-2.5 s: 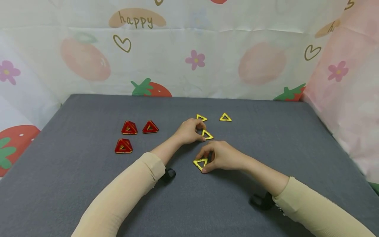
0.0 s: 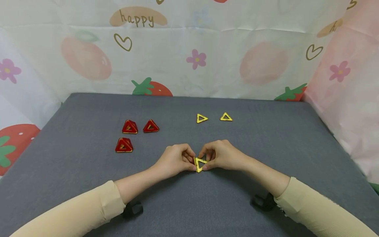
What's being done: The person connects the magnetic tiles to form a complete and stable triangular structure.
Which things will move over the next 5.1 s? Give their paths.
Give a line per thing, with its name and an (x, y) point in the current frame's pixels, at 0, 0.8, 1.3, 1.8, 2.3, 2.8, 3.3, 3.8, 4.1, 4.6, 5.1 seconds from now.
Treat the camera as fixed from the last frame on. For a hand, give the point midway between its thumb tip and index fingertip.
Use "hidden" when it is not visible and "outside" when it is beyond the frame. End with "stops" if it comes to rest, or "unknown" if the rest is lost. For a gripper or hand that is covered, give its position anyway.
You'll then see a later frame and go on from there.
yellow and red triangular magnetic tile: (201, 118) (201, 118) (201, 118) (201, 118) (201, 118) (201, 118) (201, 119) (201, 119) (200, 119) (204, 122) (202, 127)
right hand: (198, 161) (196, 162) (196, 162) (198, 151) (202, 127) (198, 115) (196, 115) (196, 117) (195, 118) (197, 121) (197, 124)

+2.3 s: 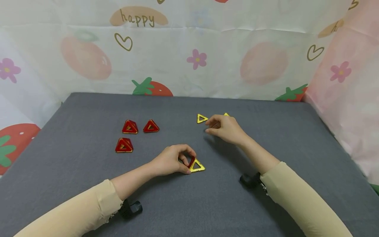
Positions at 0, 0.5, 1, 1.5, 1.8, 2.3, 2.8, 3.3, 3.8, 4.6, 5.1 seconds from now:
yellow and red triangular magnetic tile: (201, 118) (201, 118) (201, 119) (201, 119) (201, 119) (204, 122) (202, 127) (203, 141) (204, 155) (201, 160) (200, 162)
right hand: (202, 127) (199, 115) (196, 115) (196, 117) (195, 118) (197, 121) (197, 124) (199, 138) (199, 152) (196, 158) (195, 160)

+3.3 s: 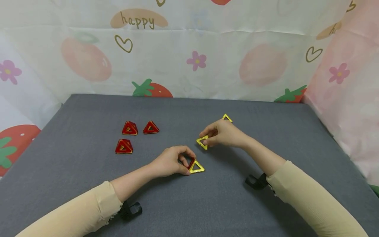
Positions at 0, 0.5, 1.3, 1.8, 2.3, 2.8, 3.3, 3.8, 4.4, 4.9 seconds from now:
yellow and red triangular magnetic tile: (203, 142) (204, 156) (201, 161) (199, 163) stops
right hand: (198, 139) (199, 153) (196, 159) (195, 161) (194, 161) (194, 161) (193, 161) (193, 160) (203, 135) (219, 115)

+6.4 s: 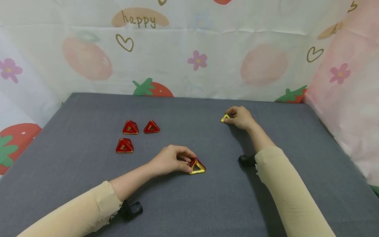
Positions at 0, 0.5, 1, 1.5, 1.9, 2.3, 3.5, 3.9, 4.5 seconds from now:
yellow and red triangular magnetic tile: (226, 118) (227, 119) (221, 122) (219, 126) (216, 129) (211, 137) (196, 169) (195, 169) (197, 167)
right hand: (221, 116) (223, 115) (218, 119) (216, 126) (213, 127) (209, 134) (194, 167) stops

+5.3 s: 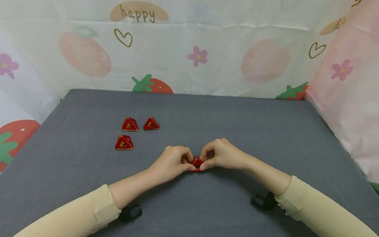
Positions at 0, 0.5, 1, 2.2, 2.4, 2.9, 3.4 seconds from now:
yellow and red triangular magnetic tile: (197, 169) (197, 169) (197, 168) (181, 150) (175, 146) (160, 142) hidden
yellow and red triangular magnetic tile: (194, 163) (194, 162) (194, 162) (178, 145) (172, 141) (158, 137) hidden
yellow and red triangular magnetic tile: (200, 163) (200, 162) (199, 162) (184, 145) (177, 141) (163, 137) hidden
yellow and red triangular magnetic tile: (197, 165) (198, 165) (197, 164) (181, 147) (175, 143) (161, 140) hidden
left hand: (192, 163) (193, 162) (192, 162) (177, 141) (171, 137) (158, 134) unknown
right hand: (197, 164) (198, 164) (197, 164) (181, 146) (175, 142) (162, 138) unknown

